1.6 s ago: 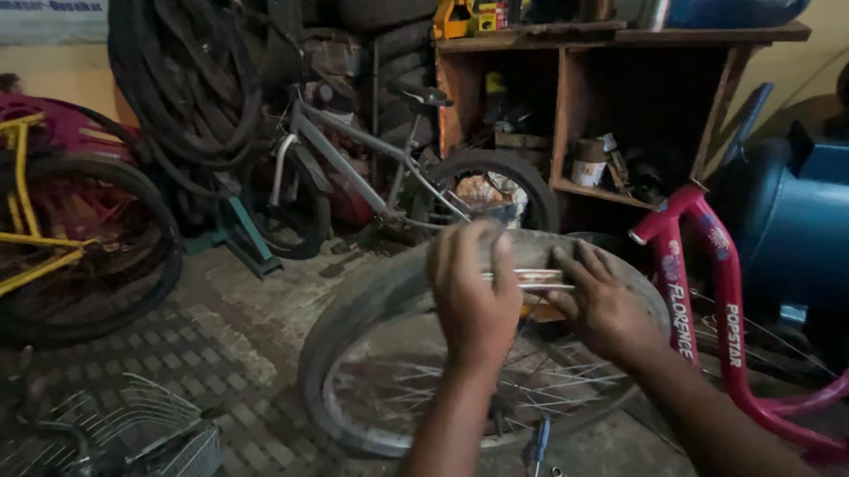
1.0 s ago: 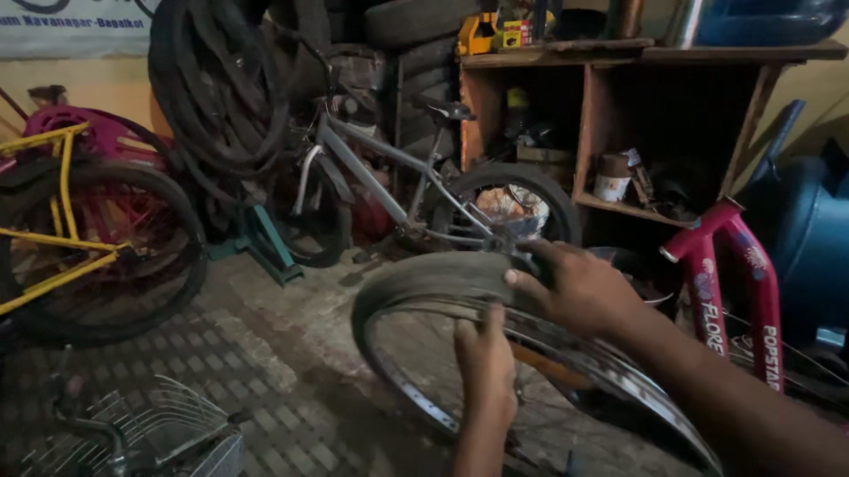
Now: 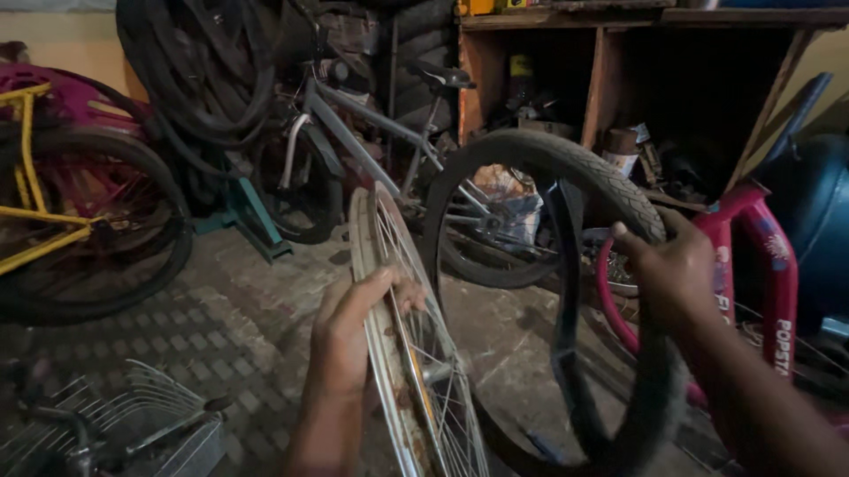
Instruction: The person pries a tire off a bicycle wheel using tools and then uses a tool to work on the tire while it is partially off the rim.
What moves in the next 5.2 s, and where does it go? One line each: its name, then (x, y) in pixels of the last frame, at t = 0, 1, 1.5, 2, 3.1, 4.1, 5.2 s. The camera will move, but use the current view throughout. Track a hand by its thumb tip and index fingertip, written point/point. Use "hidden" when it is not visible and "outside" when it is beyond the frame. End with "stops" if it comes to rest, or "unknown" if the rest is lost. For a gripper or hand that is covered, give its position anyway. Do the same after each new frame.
silver spoked wheel rim: (418, 351) (325, 350) (311, 425) outside outside outside outside
worn bicycle tire with inner tube: (557, 311) (298, 258) stops
left hand: (382, 277)/(399, 276) (331, 320)/(323, 332) (334, 330)/(353, 344) (248, 360)/(226, 347) (178, 425)/(140, 424) (82, 412)/(29, 406) outside
right hand: (614, 233)/(639, 215) (533, 160)/(569, 134) (383, 319)/(379, 298) (400, 371)/(396, 330) (426, 421)/(424, 380) (405, 412)/(402, 369) outside

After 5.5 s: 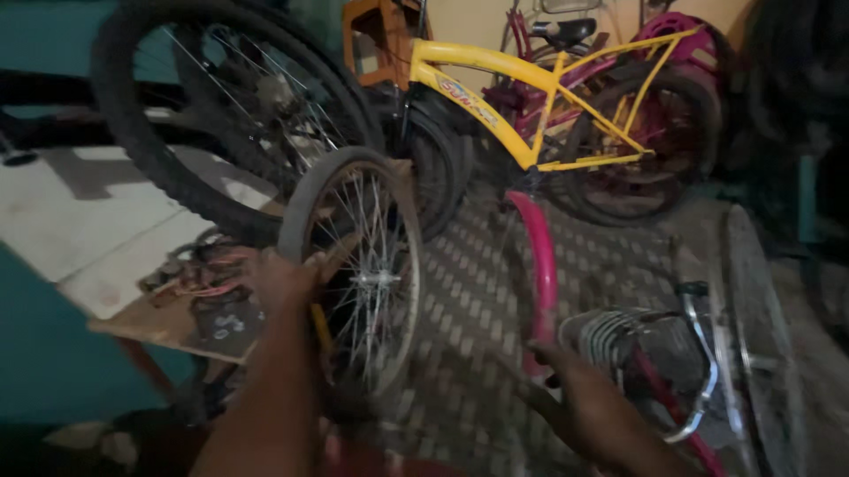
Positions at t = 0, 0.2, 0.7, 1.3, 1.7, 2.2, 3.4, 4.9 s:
rusty-rimmed bicycle wheel with tire: (356, 281) (351, 279) (308, 278) outside outside outside outside outside
left hand: (319, 259)/(265, 254) (330, 271)/(282, 262) (277, 215)/(245, 214) outside outside outside outside outside
right hand: (522, 392)/(533, 343) (508, 388)/(516, 338) (497, 397)/(501, 342) (780, 268)/(779, 249) outside outside outside outside

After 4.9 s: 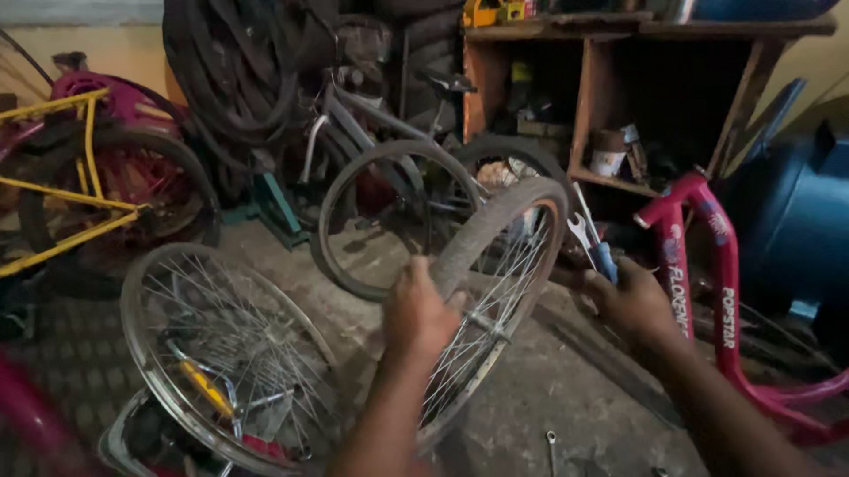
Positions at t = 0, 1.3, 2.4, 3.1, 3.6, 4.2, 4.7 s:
rusty-rimmed bicycle wheel with tire: (480, 318) (481, 344) (492, 344) (497, 345) (501, 350) (498, 348) (493, 347)
blue-handled screwdriver: (598, 246) (455, 242) (430, 219) (448, 218) (432, 312) stops
silver open-ended wrench: (585, 244) (429, 236) (469, 242) (550, 248) (560, 245) (519, 258) (528, 249)
left hand: (460, 299)/(422, 267) (430, 226)/(437, 238) (449, 221)/(457, 219) (498, 259)/(465, 237) (502, 268)/(481, 248) (499, 266)/(475, 249) (497, 253)/(469, 240)
right hand: (588, 278)/(594, 274) (450, 274)/(460, 265) (463, 266)/(464, 245) (570, 272)/(559, 260) (589, 243)/(578, 240) (548, 275)/(529, 252) (518, 279)/(540, 240)

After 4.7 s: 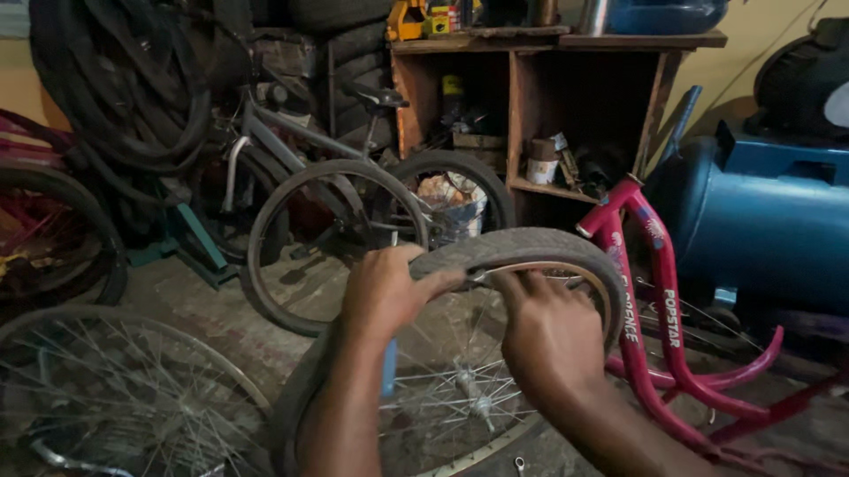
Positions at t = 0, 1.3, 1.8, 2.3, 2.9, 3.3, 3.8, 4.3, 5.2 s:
rusty-rimmed bicycle wheel with tire: (458, 382) (469, 370) (448, 370) (433, 380) (453, 389) (450, 392) (444, 393) (447, 388) (454, 383)
blue-handled screwdriver: (390, 347) (458, 284) (469, 296) (539, 265) (535, 258) (532, 253) (518, 278) (503, 305) (526, 271)
silver open-ended wrench: (488, 276) (472, 294) (438, 299) (425, 338) (450, 354) (442, 363) (444, 349) hidden hidden
left hand: (458, 279)/(428, 264) (428, 289)/(404, 265) (457, 300)/(425, 290) (436, 310)/(402, 293) (466, 319)/(452, 303) (456, 325)/(442, 312) (453, 316)/(439, 303) (449, 300)/(434, 294) (487, 275)/(449, 267)
right hand: (480, 309)/(501, 264) (465, 327)/(478, 329) (464, 338)/(463, 333) (552, 284)/(553, 263) (563, 259)/(562, 247) (544, 255)/(538, 243) (543, 306)/(539, 300) (507, 359)/(510, 298) (550, 285)/(518, 269)

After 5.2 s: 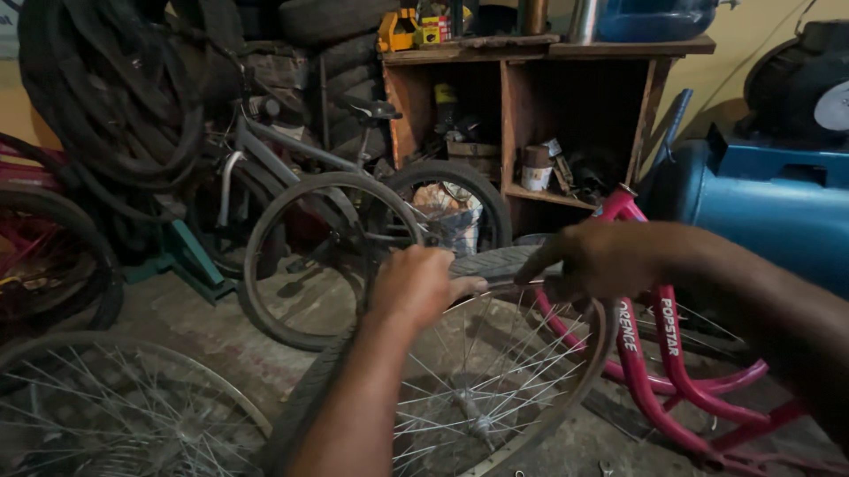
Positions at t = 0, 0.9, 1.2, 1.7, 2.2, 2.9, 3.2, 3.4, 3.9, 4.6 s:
rusty-rimmed bicycle wheel with tire: (454, 400) (454, 394) (459, 395) (481, 385) (466, 371) (472, 334) (470, 323) (467, 339) (452, 381) (457, 397)
blue-handled screwdriver: (524, 282) (486, 305) (486, 315) (497, 316) (511, 348) (512, 329) (507, 318) (505, 318) (511, 349) (526, 353)
silver open-ended wrench: hidden hidden hidden hidden outside outside (625, 437) (628, 404) (555, 261) (517, 255)
left hand: (484, 288)/(444, 280) (458, 272)/(427, 269) (458, 274)/(425, 274) (508, 315)/(463, 269) (504, 298)/(472, 284) (504, 275)/(481, 276) (500, 267)/(475, 265) (497, 267)/(469, 264) (493, 285)/(487, 276) (506, 292)/(487, 272)
right hand: (549, 297)/(515, 280) (503, 325)/(484, 302) (488, 351)/(483, 310) (503, 348)/(506, 315) (538, 354)/(526, 348) outside outside (634, 419)/(629, 422) (576, 283)/(562, 266) (541, 247)/(539, 251)

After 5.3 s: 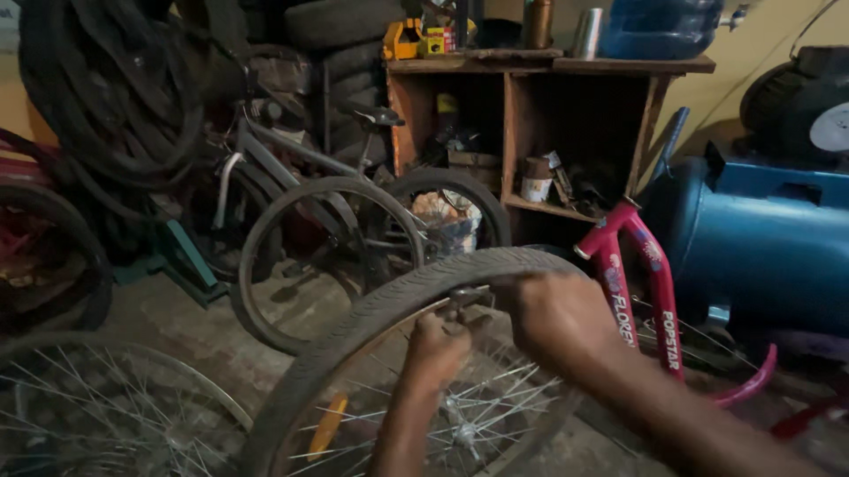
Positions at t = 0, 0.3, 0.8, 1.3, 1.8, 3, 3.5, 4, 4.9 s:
rusty-rimmed bicycle wheel with tire: (435, 413) (442, 411) (440, 406) (409, 401) (445, 394) hidden hidden (482, 369) (426, 422)
silver open-ended wrench: (480, 294) (483, 296) (484, 316) (463, 327) (550, 329) hidden hidden (501, 379) (444, 378)
left hand: (492, 320)/(473, 315) (477, 316)/(480, 305) (498, 303)/(475, 283) (448, 291)/(426, 281) (507, 296)/(476, 274) unknown
right hand: (529, 318)/(531, 318) (517, 321)/(500, 304) (493, 343)/(503, 312) (558, 348)/(544, 343) outside unknown

